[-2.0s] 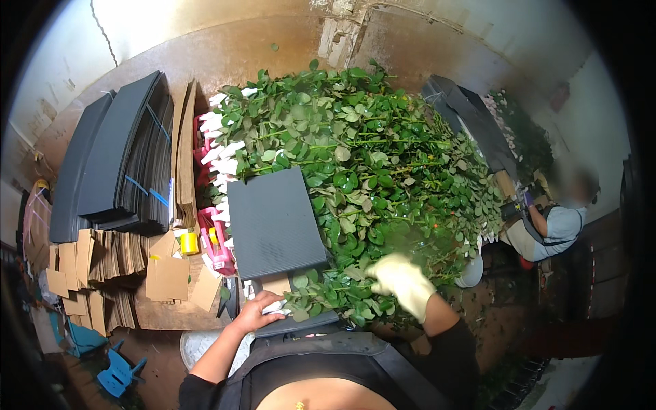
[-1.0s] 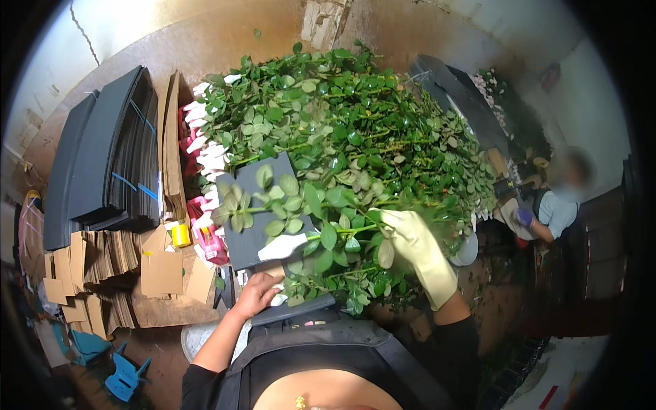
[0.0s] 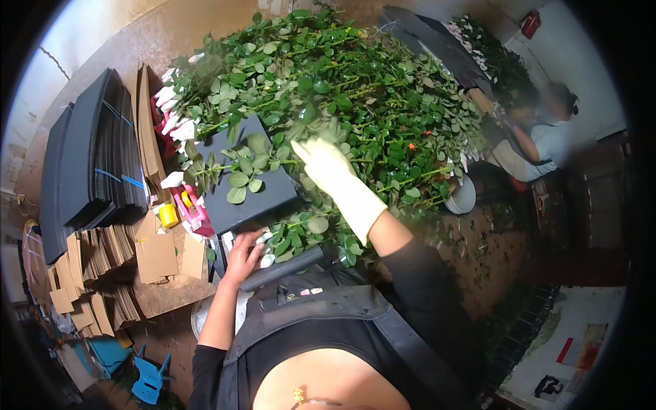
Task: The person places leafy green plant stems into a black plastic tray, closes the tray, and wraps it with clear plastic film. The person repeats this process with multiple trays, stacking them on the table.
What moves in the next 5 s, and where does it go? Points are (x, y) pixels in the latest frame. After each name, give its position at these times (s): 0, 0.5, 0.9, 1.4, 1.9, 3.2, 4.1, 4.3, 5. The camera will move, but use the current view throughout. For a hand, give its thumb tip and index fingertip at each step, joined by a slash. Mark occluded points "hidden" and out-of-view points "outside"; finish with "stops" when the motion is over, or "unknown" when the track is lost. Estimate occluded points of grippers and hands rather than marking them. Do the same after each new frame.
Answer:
leafy rose stem: (282, 156) (329, 203) (328, 208) hidden hidden hidden hidden hidden hidden
leafy rose stem: hidden hidden hidden (290, 126) (273, 108) (301, 198) hidden hidden hidden
bunch of white bud nets: hidden hidden hidden hidden hidden (259, 235) (227, 235) (243, 235) (245, 248)
left hand: (262, 247)/(259, 234) (261, 247)/(251, 233) (263, 247)/(253, 232) (262, 246)/(248, 229) (261, 248)/(250, 236) (268, 238)/(258, 230) (233, 241)/(233, 248) (250, 228)/(249, 234) (252, 243)/(253, 250)
right hand: (305, 158)/(296, 141) (360, 190)/(349, 186) (363, 183)/(354, 179) (306, 134)/(305, 130) (300, 109)/(300, 102) (326, 201)/(316, 179) (273, 221)/(280, 213) (273, 224)/(278, 213) (277, 234)/(275, 217)

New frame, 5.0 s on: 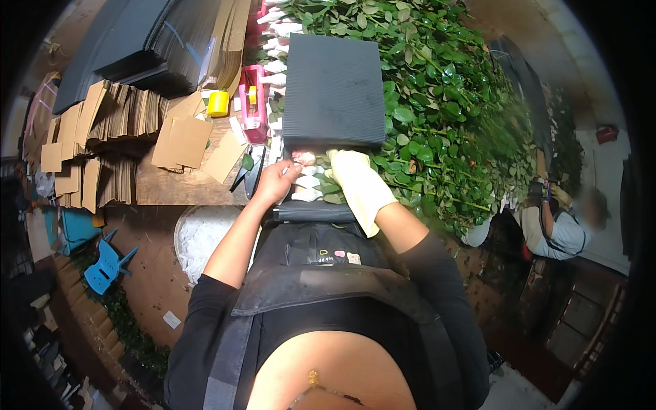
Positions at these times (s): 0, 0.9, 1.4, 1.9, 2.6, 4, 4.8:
bunch of white bud nets: (288, 170) (247, 180) (275, 182) (216, 244) hidden hidden hidden
left hand: (299, 169)/(294, 176) (259, 178)/(259, 179) (287, 186)/(285, 191) (223, 241)/(221, 241) (307, 202)/(294, 160) (311, 179)/(304, 168) (308, 169)/(300, 156)
right hand: (329, 173)/(334, 156) (338, 178)/(343, 156) (334, 195)/(336, 191) (327, 196)/(332, 197) (323, 193)/(326, 188) (321, 173)/(326, 165) (320, 160)/(314, 152)

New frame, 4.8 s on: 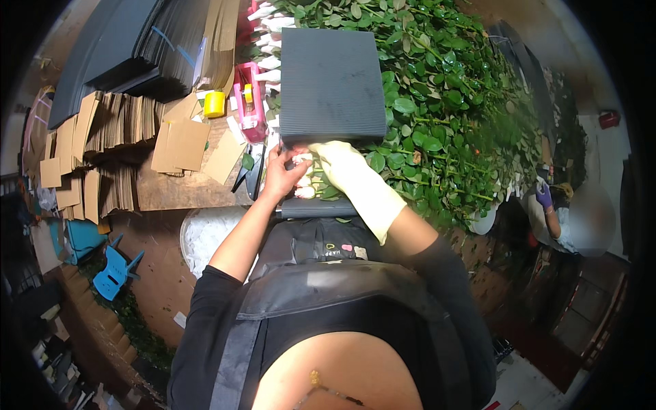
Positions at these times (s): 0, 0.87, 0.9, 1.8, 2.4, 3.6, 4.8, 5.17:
black corrugated wrapping sheet: (331, 97) (342, 110) (346, 126) (337, 154) (345, 141) (335, 152) (336, 145) (336, 145)
small brown cardboard piece: (223, 157) (223, 157) (223, 157) (223, 157) (223, 160) (314, 169) (313, 159) (313, 159)
left hand: (309, 165)/(300, 152) (303, 162)/(300, 150) (302, 161)/(300, 150) (331, 194)/(341, 157) (336, 178)/(347, 156) (305, 185)/(309, 175) (306, 203)/(313, 183) (306, 202)/(309, 191)
right hand: (320, 156)/(314, 147) (387, 139)/(377, 124) (379, 155)/(367, 141) (330, 211)/(326, 195) (227, 152)/(223, 145) (321, 181)/(334, 184) (416, 193)/(419, 184) (384, 24)/(382, 16)

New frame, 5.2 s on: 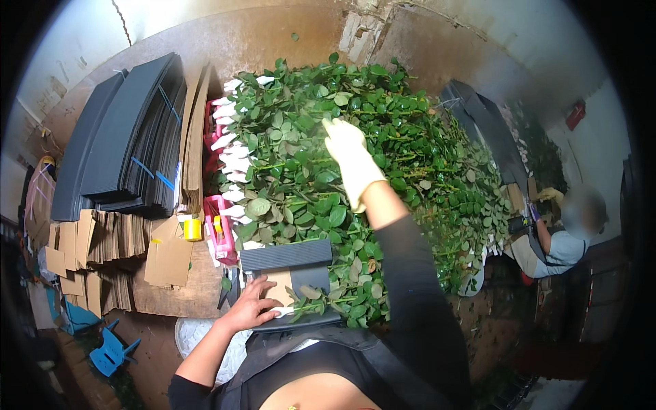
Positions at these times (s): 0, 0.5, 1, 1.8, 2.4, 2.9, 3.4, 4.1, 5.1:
leafy rose stem: (318, 133) (330, 162) (333, 282) (342, 290) (342, 290) (342, 290) hidden hidden hidden
leafy rose stem: hidden hidden hidden (306, 165) (307, 195) (350, 190) (339, 279) (335, 293) (338, 279)
left hand: (279, 316)/(281, 306) (283, 317)/(281, 306) (284, 317)/(277, 279) (279, 305)/(280, 294) (276, 303)/(277, 292) (279, 302)/(278, 294) (281, 302)/(280, 282) stops
right hand: (331, 136)/(329, 127) (378, 169)/(364, 156) (369, 261)/(372, 260) (320, 165)/(317, 160) (302, 189)/(303, 189) (372, 186)/(368, 181) (364, 284)/(363, 282) (364, 292)/(358, 283) (357, 272)/(354, 264)

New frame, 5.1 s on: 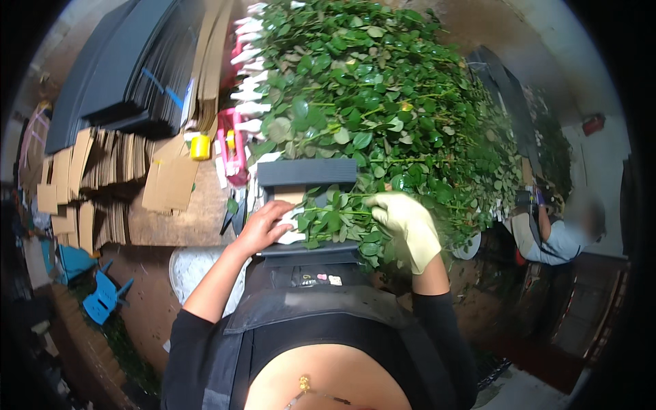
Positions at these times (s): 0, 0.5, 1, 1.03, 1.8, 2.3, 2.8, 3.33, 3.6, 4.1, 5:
leafy rose stem: (357, 207) (361, 221) (361, 221) (361, 221) hidden hidden hidden hidden hidden hidden hidden
leafy rose stem: hidden (334, 99) (347, 92) (345, 85) (368, 205) (355, 206) (355, 206) hidden hidden hidden hidden
leafy rose stem: hidden hidden hidden hidden (356, 105) (333, 95) (373, 111) (361, 191) (341, 205) stops
bunch of white bud nets: hidden hidden hidden hidden hidden hidden hidden hidden (294, 208) (290, 205) (232, 209)
left hand: (290, 228)/(292, 207) (283, 214)/(283, 209) (281, 210)/(282, 205) (281, 210)/(282, 205) (291, 214)/(287, 192) (293, 215)/(291, 196) (290, 212)/(286, 190) (293, 211)/(283, 189) (296, 210)/(286, 188) (286, 195)/(281, 203) (246, 199)/(243, 207)
right hand: (373, 204)/(370, 197) (351, 107)/(349, 107) (367, 87)/(364, 83) (369, 84)/(364, 81) (405, 210)/(399, 206) (345, 99)/(344, 92) (375, 109)/(376, 118) (387, 203)/(381, 183) (340, 202)/(344, 187) (318, 191)/(329, 189) (314, 200)/(323, 189)

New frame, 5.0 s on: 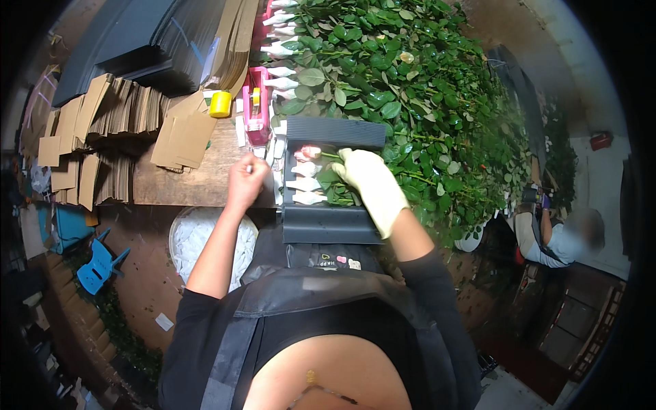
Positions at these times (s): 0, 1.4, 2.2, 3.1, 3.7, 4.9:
bunch of white bud nets: (250, 167) (292, 190) (210, 249) hidden hidden hidden
left hand: (265, 158)/(261, 166) (301, 203)/(296, 199) (228, 245)/(222, 240) (311, 194)/(303, 167) (309, 182)/(306, 171) (307, 169)/(298, 163)
right hand: (334, 166)/(344, 157) (329, 202)/(333, 194) (338, 206)/(333, 201) (321, 188)/(327, 184) (324, 180)/(328, 174) (324, 159)/(313, 151)

